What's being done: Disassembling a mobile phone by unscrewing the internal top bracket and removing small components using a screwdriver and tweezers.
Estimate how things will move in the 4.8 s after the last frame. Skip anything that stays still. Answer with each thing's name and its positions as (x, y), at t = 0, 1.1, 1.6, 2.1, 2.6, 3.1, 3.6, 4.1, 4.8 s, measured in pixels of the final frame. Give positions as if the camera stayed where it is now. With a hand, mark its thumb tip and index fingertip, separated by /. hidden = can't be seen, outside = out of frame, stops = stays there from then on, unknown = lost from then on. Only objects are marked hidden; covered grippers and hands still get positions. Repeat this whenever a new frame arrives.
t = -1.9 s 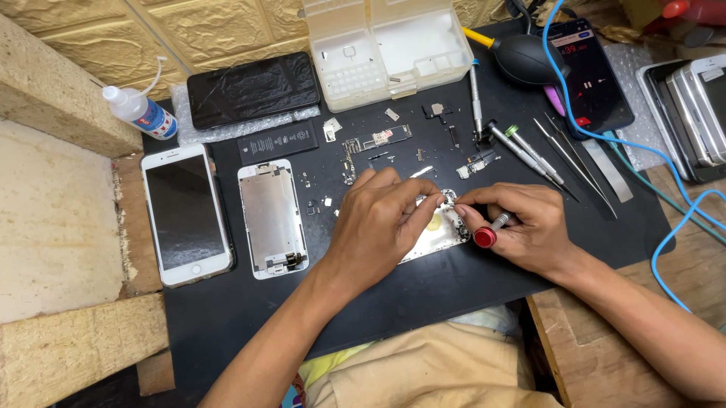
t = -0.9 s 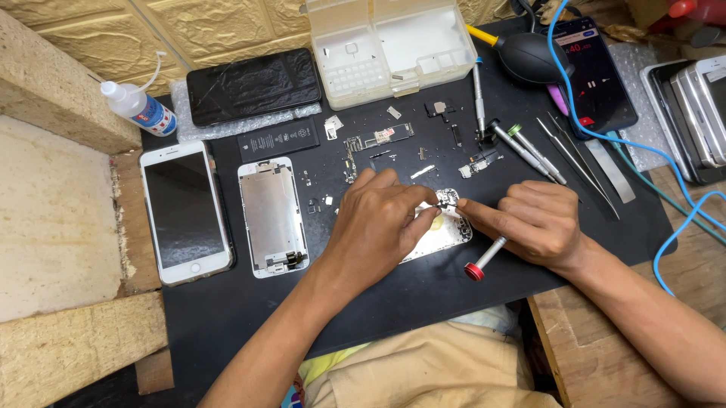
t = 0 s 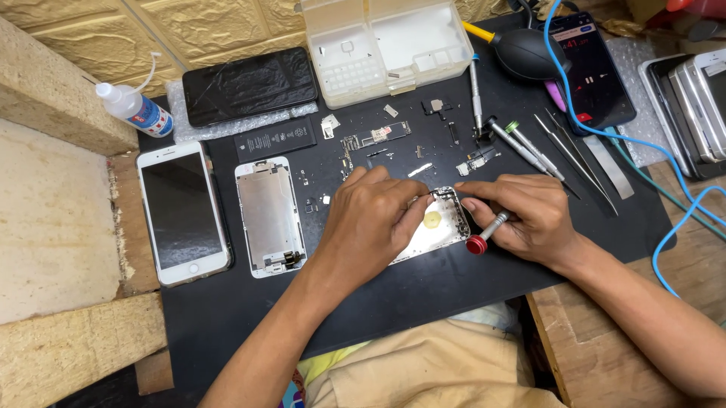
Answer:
silver screwdriver with red cap: (496, 224) (497, 226) (500, 221) (504, 211) (491, 252) (482, 257) (496, 239) (499, 234) (493, 213)
left hand: (425, 199)/(430, 196) (427, 203)/(431, 200) (425, 203)/(431, 199) (434, 207)/(439, 202) (431, 198)/(437, 202) (437, 211)/(445, 207) (429, 209)/(440, 208) (430, 209)/(440, 207) (408, 194)/(416, 189)
right hand: (465, 194)/(457, 187) (462, 199)/(459, 190) (467, 193)/(463, 187) (460, 208)/(459, 198) (455, 211)/(455, 211) (450, 218)/(446, 212) (457, 207)/(455, 197) (456, 209)/(454, 205) (452, 201)/(452, 199)

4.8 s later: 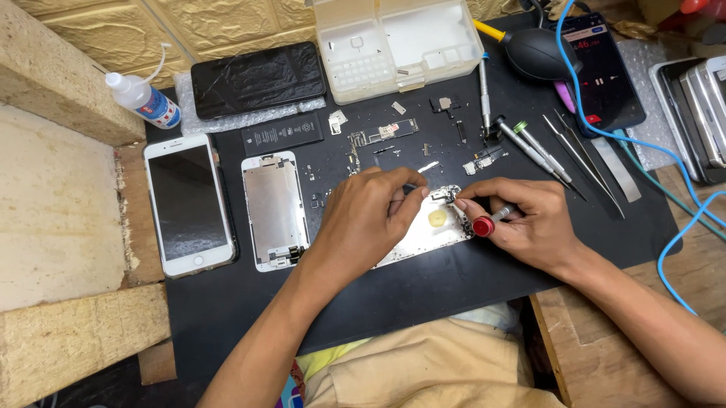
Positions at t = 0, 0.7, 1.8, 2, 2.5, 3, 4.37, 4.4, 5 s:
silver screwdriver with red cap: (501, 213) (500, 209) (485, 214) (486, 213) (487, 213) (491, 210) (486, 211) (486, 211) (490, 217)

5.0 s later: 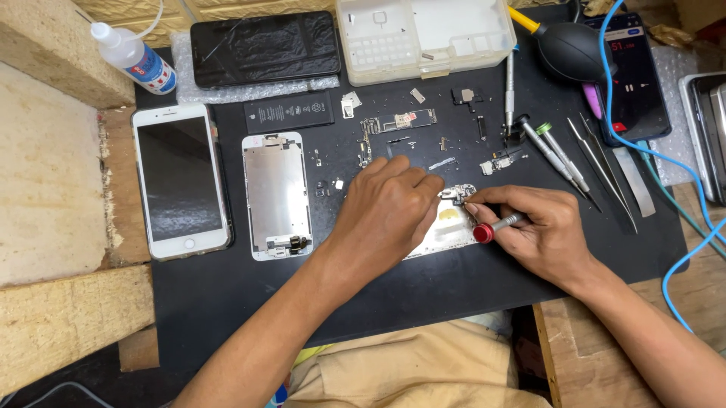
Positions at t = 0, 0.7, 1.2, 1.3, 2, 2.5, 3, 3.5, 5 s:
silver screwdriver with red cap: (507, 222) (506, 223) (503, 220) (504, 221) (500, 221) (499, 219) (509, 211) (554, 175) (516, 196)
left hand: (427, 193)/(434, 189) (424, 196)/(433, 195) (429, 196)/(436, 189) (430, 197)/(436, 187) (433, 195)/(435, 187) (430, 193)/(432, 190) (427, 194)/(430, 193) (427, 191)/(423, 198) (430, 189)/(421, 196)
right hand: (470, 203)/(466, 200) (465, 206)/(465, 204) (468, 204)/(467, 202) (472, 200)/(468, 201) (472, 201)/(468, 202) (470, 202)/(467, 201) (472, 209)/(473, 195) (528, 182)/(545, 178) (482, 196)/(508, 193)

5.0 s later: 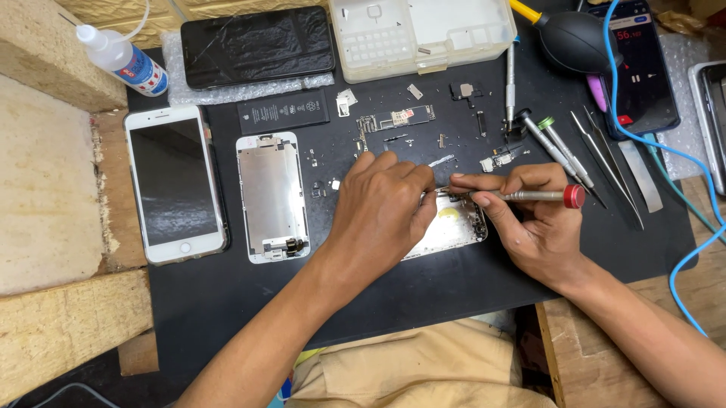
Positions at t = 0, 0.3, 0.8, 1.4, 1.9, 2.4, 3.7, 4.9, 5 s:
silver screwdriver with red cap: (517, 196) (518, 196) (520, 202) (520, 206) (521, 207) (520, 207) (511, 219) stops
left hand: (429, 189)/(419, 197) (428, 189)/(420, 197) (429, 191)/(420, 197) (427, 192)/(424, 195) (427, 192)/(434, 183) (430, 192)/(434, 184) (423, 193)/(430, 184) (426, 192)/(437, 185) (425, 191)/(436, 184)
right hand: (482, 196)/(509, 194) (480, 197)/(507, 194) (480, 200)/(507, 202) (476, 208)/(509, 200) (473, 201)/(500, 197) (469, 199)/(497, 199) (464, 210)/(495, 211) (465, 212)/(497, 218) (466, 211)/(498, 217)

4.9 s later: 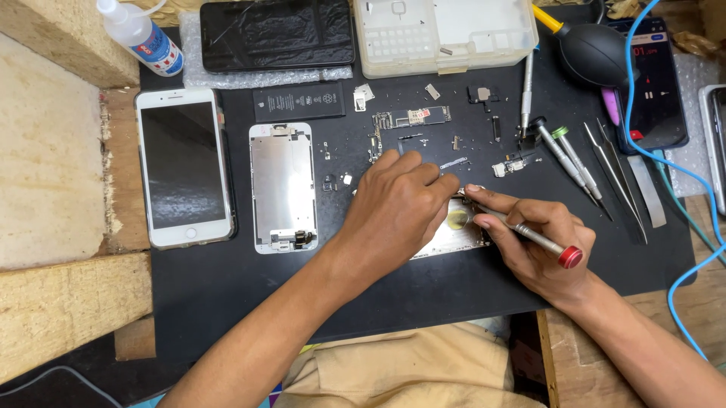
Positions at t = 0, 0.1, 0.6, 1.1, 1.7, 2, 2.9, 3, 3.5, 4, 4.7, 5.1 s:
left hand: (439, 192)/(451, 185) (439, 191)/(450, 185) (442, 191)/(431, 203) (438, 192)/(432, 200) (438, 189)/(430, 201) (437, 189)/(430, 201) (437, 194)/(436, 195) (437, 196)/(443, 193) (442, 197)/(447, 197) (442, 195)/(437, 205) (443, 193)/(443, 195) (442, 194)/(448, 185)

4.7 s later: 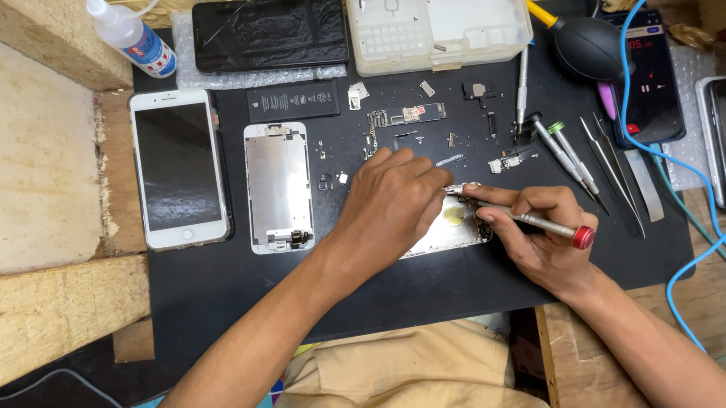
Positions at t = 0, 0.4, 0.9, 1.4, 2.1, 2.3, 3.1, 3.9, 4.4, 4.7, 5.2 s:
left hand: (438, 189)/(438, 191) (437, 190)/(442, 181) (434, 193)/(441, 176) (437, 189)/(443, 182) (440, 183)/(442, 186) (440, 182)/(442, 185) (431, 188)/(433, 182) (430, 193)/(436, 184) (434, 194)/(438, 186) (432, 194)/(435, 186) (428, 188)/(423, 201)

